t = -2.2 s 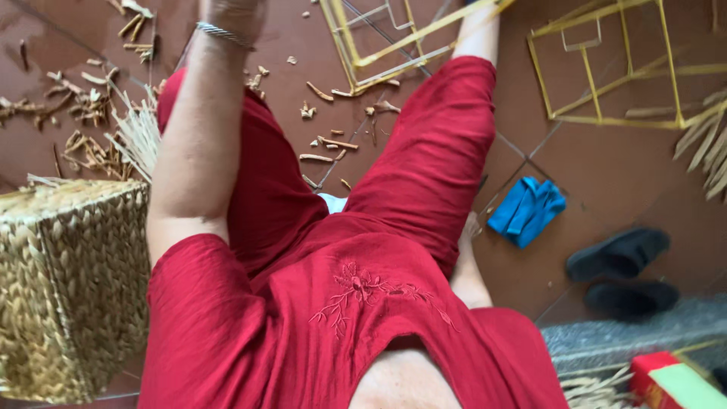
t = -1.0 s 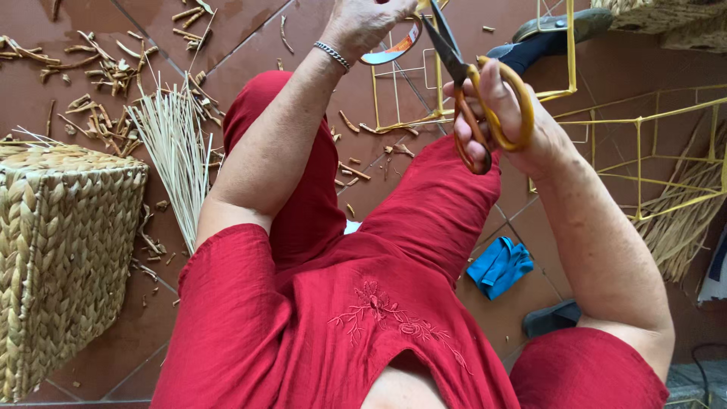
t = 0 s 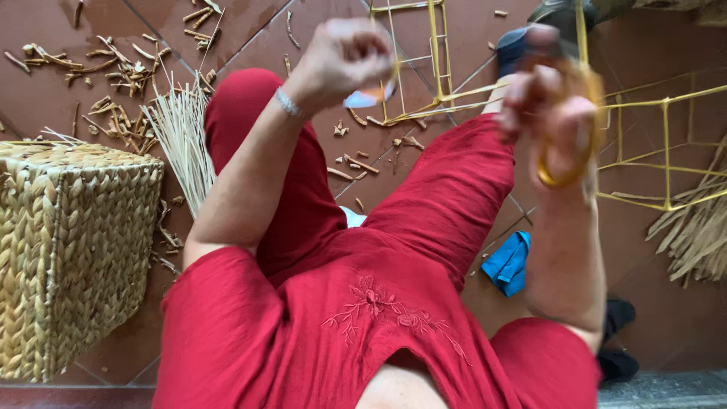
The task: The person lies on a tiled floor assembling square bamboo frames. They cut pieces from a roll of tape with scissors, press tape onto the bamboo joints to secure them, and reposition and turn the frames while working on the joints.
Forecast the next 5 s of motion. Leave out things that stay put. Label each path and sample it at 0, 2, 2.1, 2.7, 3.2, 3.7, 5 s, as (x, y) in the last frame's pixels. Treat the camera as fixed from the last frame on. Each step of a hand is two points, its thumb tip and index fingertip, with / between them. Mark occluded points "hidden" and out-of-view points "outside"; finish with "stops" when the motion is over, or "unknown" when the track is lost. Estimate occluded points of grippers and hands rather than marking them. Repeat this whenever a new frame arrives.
roll of yellow tape: (373, 83) hidden (374, 40) (400, 78) (422, 111) (420, 64) hidden
yellow taped box frame: (477, 51) (426, 94) (430, 89) (432, 95) (432, 95) (427, 82) (428, 68)
right hand: (575, 114)/(539, 56) (472, 146)/(470, 138) (470, 142)/(474, 132) (441, 130)/(444, 125) (462, 96)/(459, 98) (480, 43)/(479, 52) (477, 40)/(483, 38)

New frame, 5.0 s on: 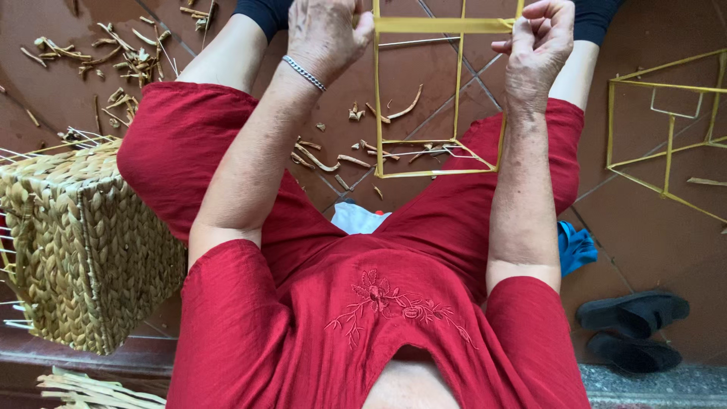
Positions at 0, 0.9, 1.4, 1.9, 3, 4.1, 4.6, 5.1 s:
roll of yellow tape: hidden hidden (305, 11) outside (313, 11) (364, 28) (360, 28) (357, 31)
yellow taped box frame: (443, 68) (440, 67) (442, 56) (445, 32) (450, 51) (446, 38) stops
left hand: (381, 14)/(356, 12) (376, 13)/(350, 18) (385, 26)/(376, 19) (387, 10)/(382, 18) (403, 22)/(387, 21) outside outside outside
right hand: (521, 8)/(529, 5) (512, 11)/(515, 10) (501, 22)/(509, 24) (490, 16)/(511, 15) (499, 24)/(500, 24) outside (430, 3)/outside (392, 12)/(395, 13)

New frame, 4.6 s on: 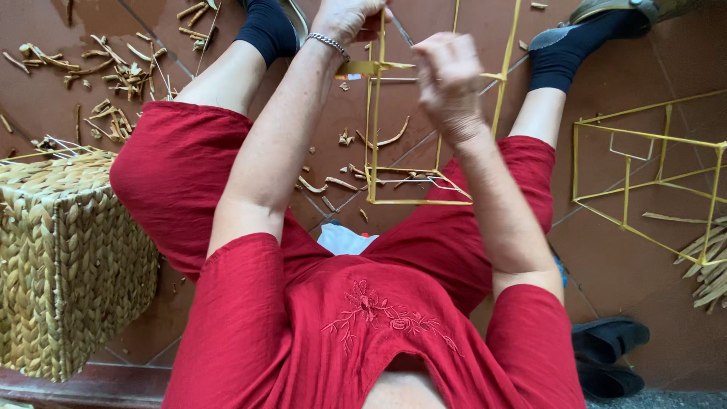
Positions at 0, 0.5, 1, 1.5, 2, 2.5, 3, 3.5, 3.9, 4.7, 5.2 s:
roll of yellow tape: (357, 70) (354, 74) (348, 72) (353, 75) (385, 69) (459, 93) (461, 102) (367, 70) hidden hidden (297, 35)
yellow taped box frame: (437, 89) (438, 89) (433, 91) (431, 88) (407, 102) (414, 99) (413, 105) (409, 106) (401, 102) (399, 103) (402, 95)
left hand: outside/(402, 4) (373, 7)/(365, 25) (344, 65)/(348, 70) (362, 47)/(361, 53) (379, 56)/(371, 74) (462, 84)/(464, 87) (465, 99)/(456, 93) (383, 54)/(367, 63) (346, 51)/(323, 40) unknown
right hand: (422, 56)/(421, 48) (387, 59)/(389, 60) (383, 64)/(387, 61) (382, 59)/(384, 62) (456, 52)/(461, 58) (481, 86)/(481, 84) (476, 100)/(478, 106) (475, 100)/(478, 106) (472, 96)/(473, 102) (468, 106)/(465, 96) (460, 94)/(463, 96)

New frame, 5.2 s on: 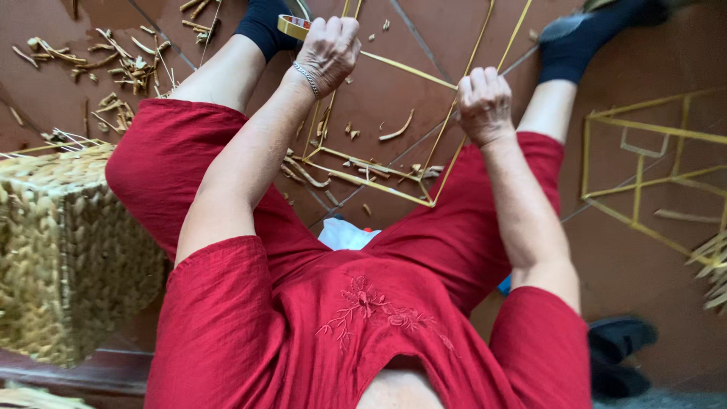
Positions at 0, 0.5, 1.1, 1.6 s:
roll of yellow tape: (295, 27) (283, 23) (289, 14) (292, 31)
yellow taped box frame: (403, 89) (410, 36) (412, 36) (421, 69)
left hand: (360, 40)/(354, 38) (351, 20)/(346, 24) (352, 12)/(354, 13) (358, 31)/(355, 31)
right hand: (464, 87)/(466, 89) (382, 54)/(388, 37) (434, 63)/(442, 63) (467, 91)/(483, 89)

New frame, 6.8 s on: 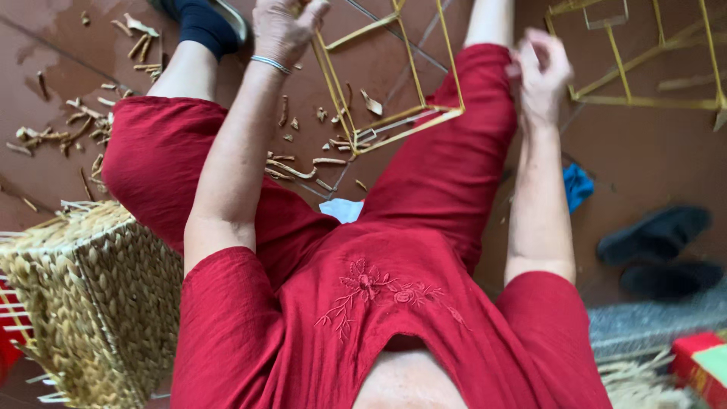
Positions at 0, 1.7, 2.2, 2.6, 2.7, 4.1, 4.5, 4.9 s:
orange-handled scissors: hidden (428, 110) (343, 53) (333, 40) (333, 40) hidden hidden hidden
roll of yellow tape: hidden hidden hidden hidden (283, 38) (295, 70) (287, 94) (277, 127)
yellow taped box frame: hidden hidden (371, 26) (371, 26) (371, 26) (340, 67) (301, 79) (348, 65)
right hand: (520, 42)/(523, 32) (445, 123)/(406, 97) (357, 36)/(333, 54) (339, 20)/(327, 42) (332, 29)/(331, 48) (504, 161)/(513, 157) (462, 108)/(504, 34) (427, 98)/(428, 48)

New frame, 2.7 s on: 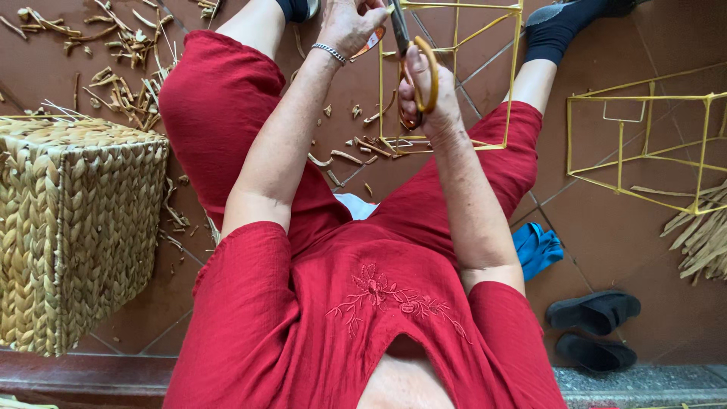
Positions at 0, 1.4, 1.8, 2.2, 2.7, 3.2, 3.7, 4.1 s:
roll of yellow tape: (365, 38) (384, 69) (376, 87) (364, 111) (349, 144) (351, 153) (354, 162) (324, 141)
yellow taped box frame: (449, 57) (414, 82) (374, 78) (417, 83) (448, 103) (439, 96) stops
left hand: (398, 3)/(388, 3) (393, 44)/(388, 50) (490, 81)/(492, 72) unknown
right hand: (416, 49)/(402, 63) (491, 212)/(499, 211) (504, 153)/(557, 108) (477, 135)/(489, 96) (560, 141)/(572, 116) (384, 153)/(392, 153) (404, 151)/(418, 152) (441, 106)/(454, 117)

